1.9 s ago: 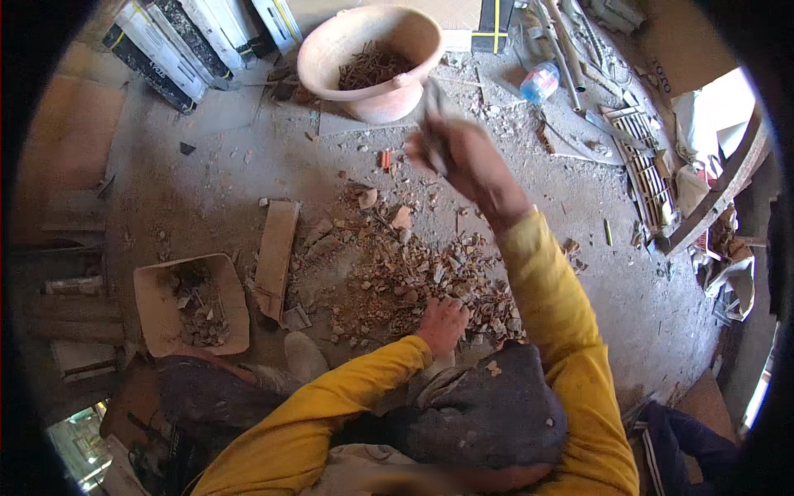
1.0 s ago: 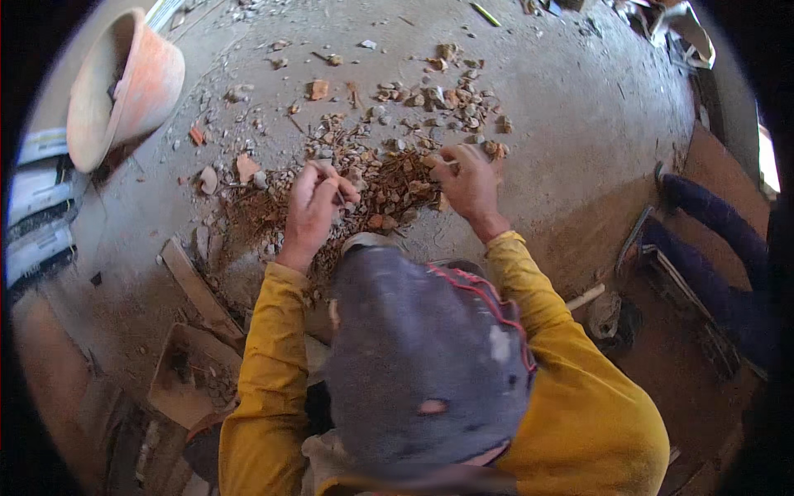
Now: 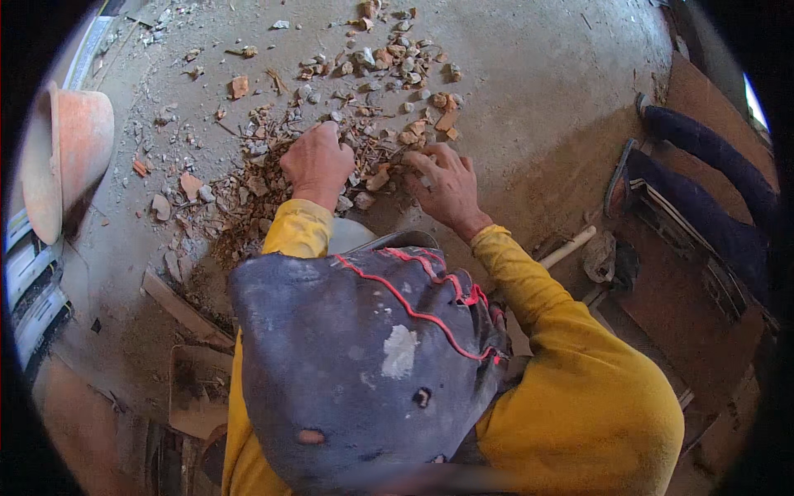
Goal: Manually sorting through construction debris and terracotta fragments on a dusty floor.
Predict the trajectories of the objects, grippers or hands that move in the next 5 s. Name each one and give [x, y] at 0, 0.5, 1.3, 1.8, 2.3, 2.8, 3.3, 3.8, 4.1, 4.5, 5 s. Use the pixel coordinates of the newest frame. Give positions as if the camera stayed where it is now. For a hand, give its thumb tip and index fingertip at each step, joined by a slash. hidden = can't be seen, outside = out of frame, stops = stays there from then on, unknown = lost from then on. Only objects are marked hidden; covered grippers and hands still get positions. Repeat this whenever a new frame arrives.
handful of rusty nails: hidden hidden [292, 148] [316, 185] [321, 164] [302, 172] [310, 170] [310, 174] [324, 146] [310, 152] [292, 160]
left hand: [339, 146]/[332, 135] [341, 142]/[329, 130] [304, 155]/[306, 149] [310, 161]/[325, 155] [294, 139]/[326, 137] [294, 143]/[314, 133] [289, 141]/[312, 146] [304, 135]/[324, 145] [342, 153]/[333, 143] [331, 160]/[326, 145] [308, 157]/[314, 159]
right hand: [416, 177]/[415, 162] [412, 189]/[417, 173] [410, 168]/[403, 148] [410, 159]/[410, 147] [365, 158]/[356, 156] [411, 158]/[409, 141] [399, 163]/[381, 142] [398, 164]/[379, 147] [395, 165]/[379, 153] [397, 165]/[388, 153] [420, 143]/[412, 130]

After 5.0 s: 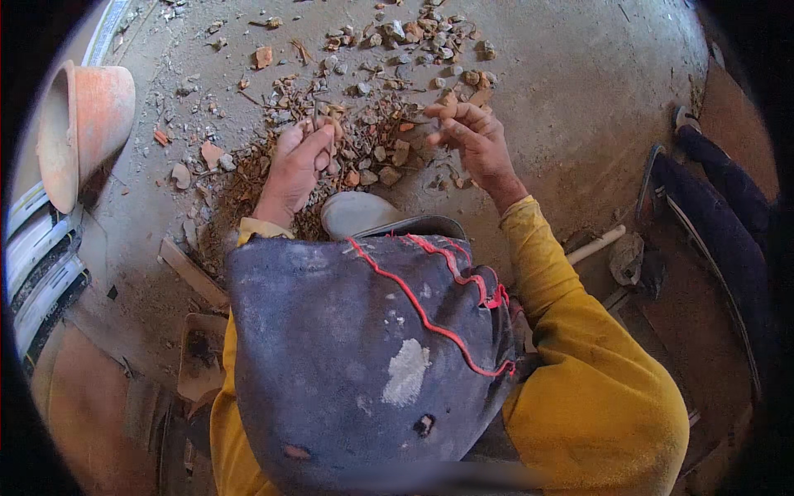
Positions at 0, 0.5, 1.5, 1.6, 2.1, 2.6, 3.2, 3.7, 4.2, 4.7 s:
handful of rusty nails: [315, 131] [317, 151] hidden hidden [367, 138] [335, 140] [294, 144] [78, 162] hidden hidden
left hand: [331, 129]/[338, 132] [312, 132]/[324, 138] [375, 109]/[371, 101] [376, 114]/[368, 104] [364, 110]/[375, 114] [361, 120]/[380, 112] [295, 118]/[300, 122] [57, 165]/[57, 164] [221, 195]/[208, 174] [240, 194]/[228, 179]
right hand: [450, 120]/[442, 106] [393, 123]/[407, 120] [418, 99]/[425, 89] [420, 105]/[426, 93] [414, 108]/[423, 110] [338, 157]/[337, 138] [302, 172]/[298, 164] [279, 98]/[279, 94] [279, 177]/[260, 171] [326, 168]/[284, 144]

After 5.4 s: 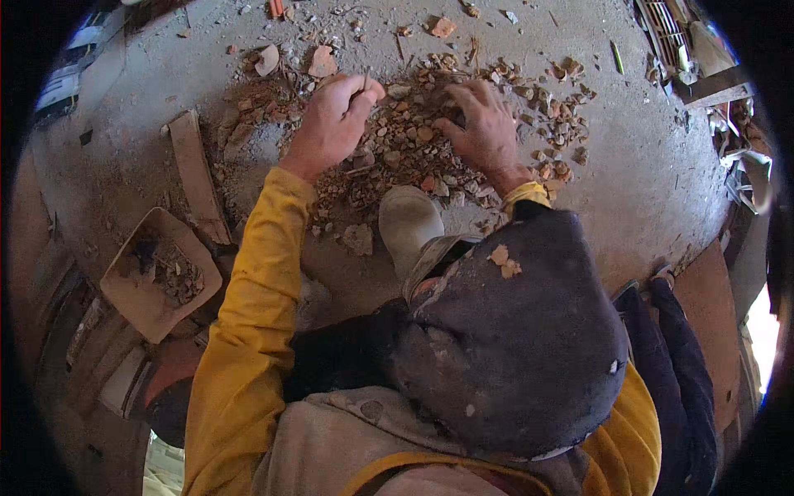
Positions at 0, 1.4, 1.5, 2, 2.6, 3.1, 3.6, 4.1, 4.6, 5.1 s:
handful of rusty nails: [365, 84] [420, 120] [421, 124] [407, 126] [360, 110] [363, 105] [364, 105] [373, 108] [401, 119] [429, 144]
left hand: [369, 92]/[373, 90] [423, 105]/[444, 91] [426, 106]/[445, 94] [417, 94]/[432, 87] [364, 66]/[375, 67] [367, 68]/[383, 59] [366, 67]/[382, 57] [371, 67]/[384, 59] [400, 82]/[421, 80] [425, 99]/[459, 110]
right hand: [447, 120]/[451, 96] [512, 164]/[523, 143] [484, 174]/[504, 147] [437, 188]/[440, 142] [429, 177]/[406, 164] [445, 179]/[437, 141] [470, 117]/[475, 104] [520, 112]/[514, 97] [530, 120]/[524, 89] [526, 108]/[519, 83]

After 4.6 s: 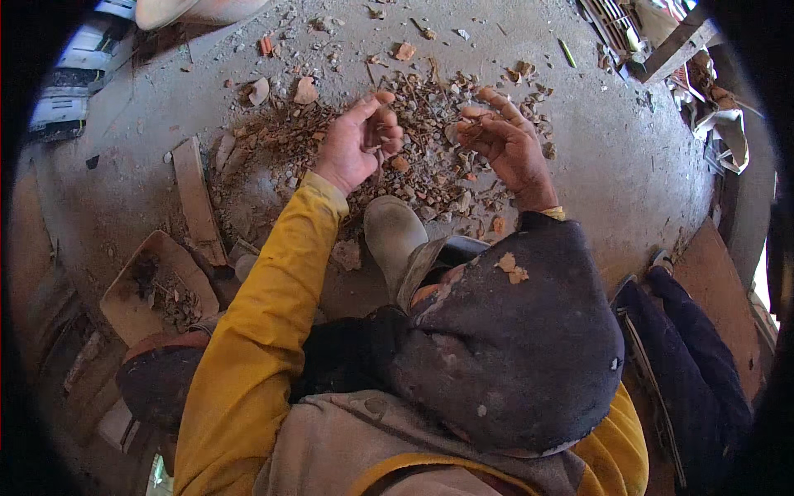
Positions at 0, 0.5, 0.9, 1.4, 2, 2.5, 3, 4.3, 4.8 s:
handful of rusty nails: [375, 134] [400, 152] [390, 145] [384, 133] [376, 136] [378, 135] [375, 135] [383, 133] [391, 143]
left hand: [371, 101]/[388, 98] [393, 113]/[424, 119] [389, 112]/[409, 110] [378, 104]/[392, 97] [375, 99]/[388, 110] [374, 103]/[388, 109] [365, 100]/[372, 103] [376, 98]/[392, 99] [382, 109]/[402, 112]
right hand: [488, 118]/[481, 94] [481, 106]/[473, 88] [444, 96]/[449, 88] [468, 105]/[468, 95] [454, 105]/[465, 83] [461, 99]/[459, 86] [484, 95]/[478, 93] [486, 132]/[490, 125] [477, 126]/[482, 118]

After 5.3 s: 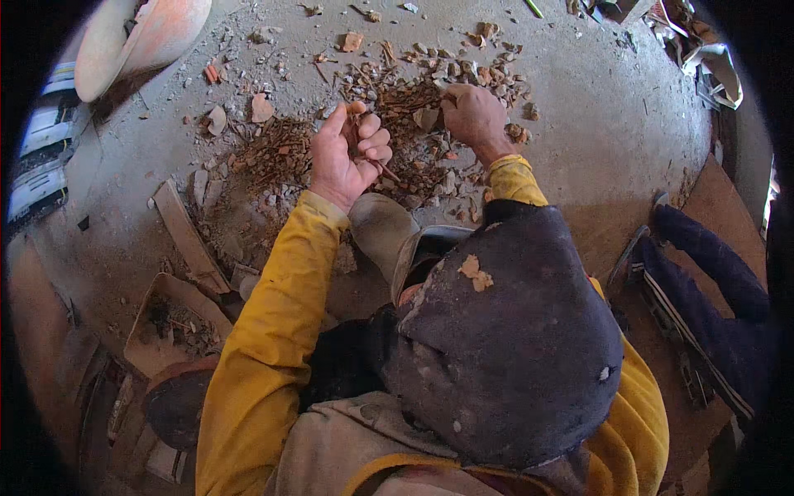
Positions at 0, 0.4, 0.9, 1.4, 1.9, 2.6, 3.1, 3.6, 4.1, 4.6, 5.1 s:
handful of rusty nails: [355, 140] [359, 138] [365, 133] [350, 133] [331, 138] hidden hidden hidden hidden hidden [374, 114]
left hand: [341, 104]/[360, 109] [345, 104]/[364, 109] [345, 102]/[361, 106] [335, 96]/[348, 104] [319, 106]/[332, 115] [425, 130]/[428, 112] [357, 138]/[352, 136] [348, 122]/[348, 106] [403, 118]/[395, 107] [395, 122]/[388, 117] [404, 123]/[395, 126]
right hand: [447, 99]/[449, 96] [467, 80]/[464, 82] [448, 79]/[451, 77] [496, 79]/[471, 84] [453, 111]/[465, 104] [487, 179]/[487, 176] [464, 143]/[464, 133] [487, 138]/[486, 140] [430, 125]/[441, 128] [473, 123]/[472, 125] [468, 119]/[467, 118]

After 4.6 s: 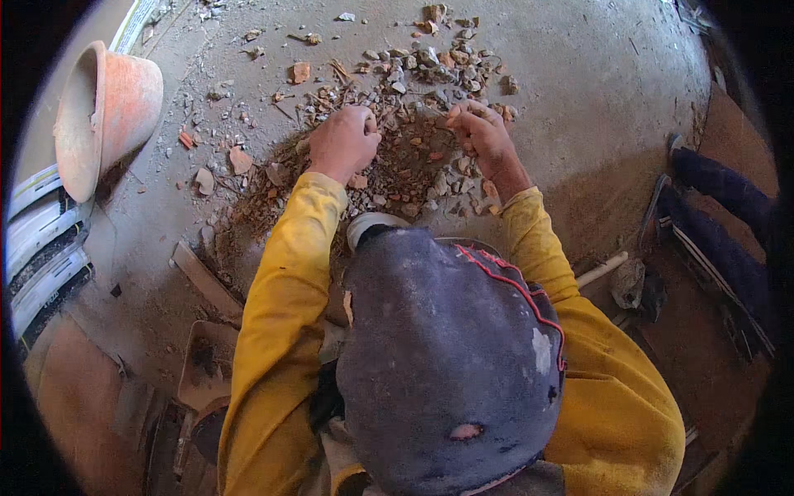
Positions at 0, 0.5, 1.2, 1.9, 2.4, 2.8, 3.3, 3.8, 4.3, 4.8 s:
handful of rusty nails: hidden [346, 136] [324, 150] [329, 175] [343, 165] [343, 165] [338, 167] [357, 154] [307, 149] [58, 150]
small bunch of rusty nails: [457, 129] [452, 128] [456, 117] [459, 105] hidden hidden hidden [415, 126] hidden hidden
left hand: [374, 134]/[367, 130] [377, 137]/[371, 141] [340, 146]/[349, 143] [317, 145]/[322, 131] [328, 141]/[342, 142] [327, 136]/[341, 137] [320, 137]/[333, 140] [336, 129]/[351, 124] [273, 128]/[287, 120] [69, 116]/[75, 115]
right hand: [453, 115]/[452, 118] [443, 114]/[441, 113] [382, 99]/[399, 96] [454, 95]/[442, 89] [405, 112]/[418, 107] [415, 121]/[427, 113] [409, 119]/[423, 112] [413, 96]/[386, 104] [440, 79]/[419, 75] [432, 116]/[433, 109]

